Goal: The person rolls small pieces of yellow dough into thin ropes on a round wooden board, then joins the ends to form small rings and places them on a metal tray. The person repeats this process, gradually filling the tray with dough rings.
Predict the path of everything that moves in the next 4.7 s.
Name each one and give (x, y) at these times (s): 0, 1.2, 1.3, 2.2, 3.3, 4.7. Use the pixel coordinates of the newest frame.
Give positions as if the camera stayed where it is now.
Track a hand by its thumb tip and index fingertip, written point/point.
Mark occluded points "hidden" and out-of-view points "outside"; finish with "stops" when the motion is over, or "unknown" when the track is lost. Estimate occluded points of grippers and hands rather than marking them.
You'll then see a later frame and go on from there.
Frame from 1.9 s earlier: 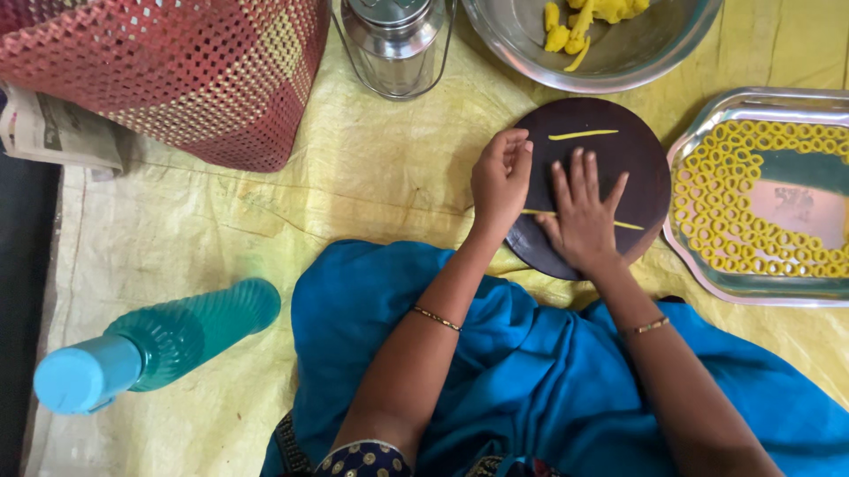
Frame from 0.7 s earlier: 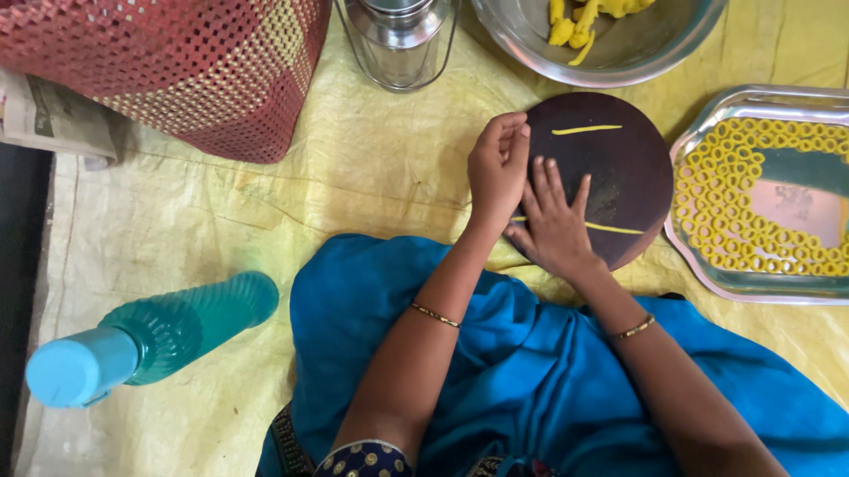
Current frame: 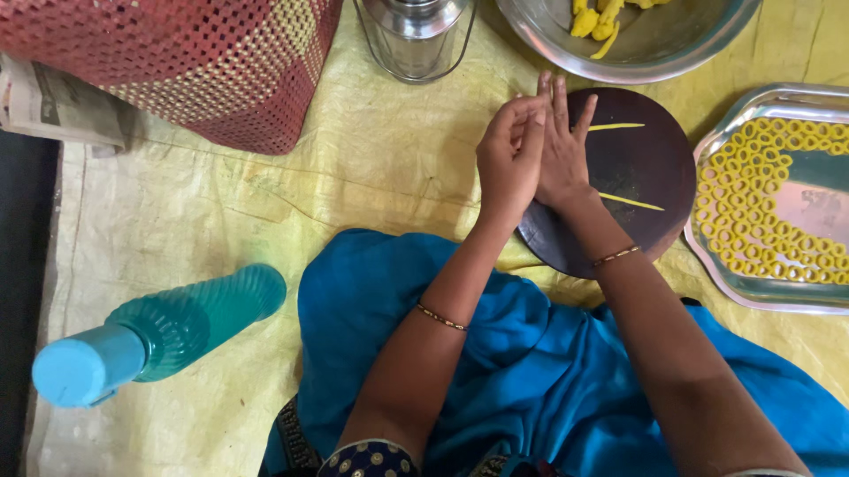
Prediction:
long yellow dough rope: (604, 196) (586, 197) (577, 209) (583, 232) (637, 224) (632, 223)
left hand: (538, 116)/(540, 105) (533, 109)/(532, 97) (531, 110)/(531, 98) (556, 195)/(551, 172) (623, 223)/(624, 211) (639, 226)/(646, 210)
right hand: (511, 144)/(527, 91) (491, 174)/(498, 125) (482, 195)/(488, 145) (660, 245)/(679, 226) (667, 226)/(675, 225) (661, 228)/(662, 217)

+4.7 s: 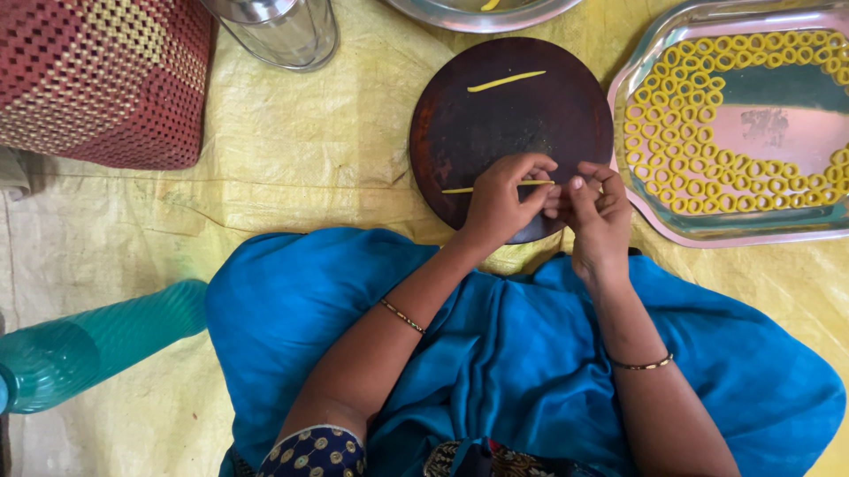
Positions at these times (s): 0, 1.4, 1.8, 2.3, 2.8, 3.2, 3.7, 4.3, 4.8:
long yellow dough rope: (521, 183) (463, 191) stops
small yellow dough ring: hidden (549, 196) (550, 195) (552, 186) (545, 193) (547, 178) stops
left hand: (549, 183)/(550, 165) (543, 183)/(542, 169) (537, 176)/(537, 165) (547, 180)/(551, 169) (545, 189)/(548, 184) (541, 181)/(547, 179) (531, 167)/(540, 178) (536, 179)/(543, 181) (534, 172)/(544, 178)
right hand: (577, 181)/(580, 168) (553, 197)/(554, 188) (556, 197)/(557, 187) (561, 192)/(576, 165) (555, 196)/(570, 165) (568, 191)/(577, 170) (568, 188)/(574, 171) stops

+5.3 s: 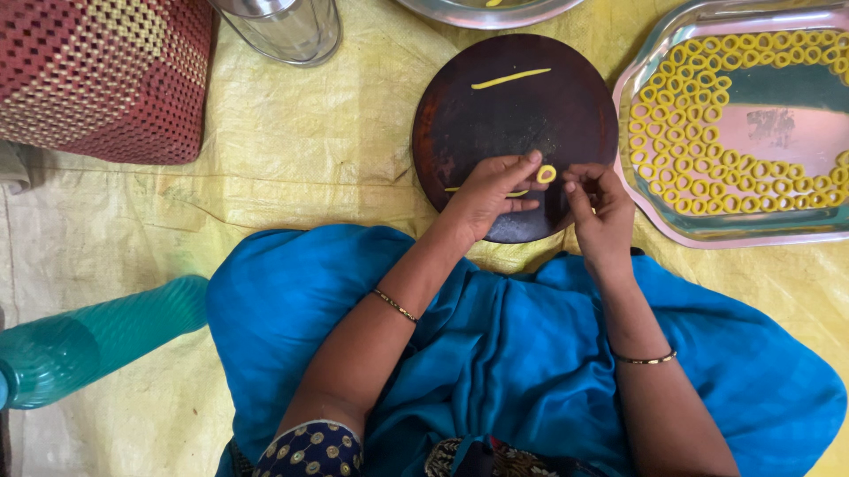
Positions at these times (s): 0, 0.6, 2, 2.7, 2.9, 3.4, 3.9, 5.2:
small yellow dough ring: (547, 174) (552, 170) (544, 181) (553, 186) (576, 176) (770, 122) (823, 148) hidden
left hand: (534, 159)/(544, 173) (539, 176)/(548, 171) (535, 154)/(542, 178) (554, 172)/(547, 186) (562, 179)/(557, 161) (565, 200)/(567, 173) (568, 216)/(577, 197) (567, 217)/(573, 205)
right hand: (570, 185)/(573, 170) (569, 186)/(571, 171) (554, 194)/(559, 161) (557, 195)/(563, 169) (574, 185)/(586, 162) (772, 136)/(785, 123) (817, 165)/(826, 152) (828, 166)/(810, 152)

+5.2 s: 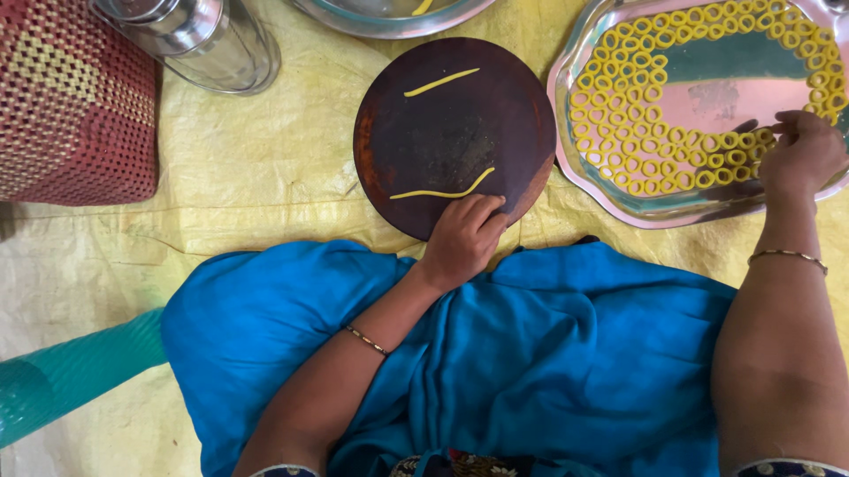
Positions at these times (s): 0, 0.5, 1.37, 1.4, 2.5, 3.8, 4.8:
long yellow dough rope: (447, 195) (447, 195) (447, 195) (447, 195) (497, 160) (486, 173) hidden
left hand: (501, 228)/(504, 216) (465, 198)/(464, 195) (428, 188)/(423, 165) (434, 190)/(430, 169) (462, 177)/(464, 179) (463, 182)/(464, 176) (468, 183)/(464, 190)
right hand: (798, 139)/(777, 127) (798, 126)/(794, 112) (486, 191)/(475, 176) (486, 192)/(476, 178) (503, 173)/(501, 164) (476, 190)/(478, 160) (497, 170)/(495, 163)

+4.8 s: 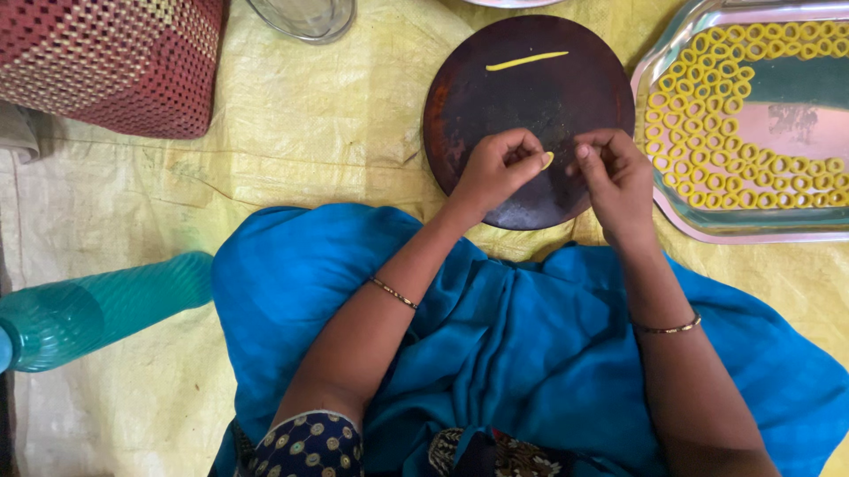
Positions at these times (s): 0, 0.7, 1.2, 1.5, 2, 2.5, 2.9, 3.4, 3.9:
long yellow dough rope: hidden (510, 193) (514, 152) (514, 143) (514, 127) stops
left hand: (550, 158)/(542, 164) (546, 163)/(547, 173) (540, 155)/(532, 144) (556, 159)/(553, 145) (554, 162)/(558, 139) (547, 156)/(544, 154) (538, 142)/(538, 152) (540, 147)/(546, 153) (544, 146)/(543, 157)
right hand: (581, 148)/(579, 142) (552, 177)/(552, 163) (572, 160)/(567, 151) (596, 144)/(569, 150) (593, 145)/(571, 139) (594, 142)/(582, 128) (578, 152)/(571, 137) (568, 161)/(566, 147) (573, 169)/(570, 155)

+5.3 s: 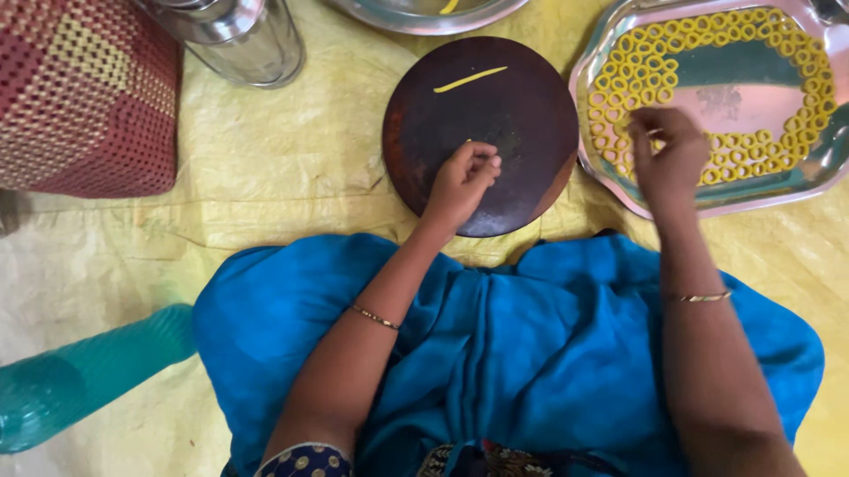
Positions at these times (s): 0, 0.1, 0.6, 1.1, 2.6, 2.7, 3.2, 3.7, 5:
small yellow dough ring: (629, 122) (679, 104) (803, 128) (771, 131) hidden hidden hidden hidden hidden
left hand: (498, 161)/(497, 153) (497, 162)/(495, 153) (512, 173)/(511, 163) (528, 184)/(530, 175) (524, 183)/(525, 177) (524, 183)/(525, 177) (522, 183)/(525, 177) stops
right hand: (636, 126)/(637, 116) (696, 111)/(692, 104) (803, 144)/(811, 127) (784, 142)/(783, 132) (775, 112)/(769, 101) (744, 98)/(738, 87) (684, 103)/(689, 69) (693, 112)/(693, 86) (695, 136)/(701, 104)

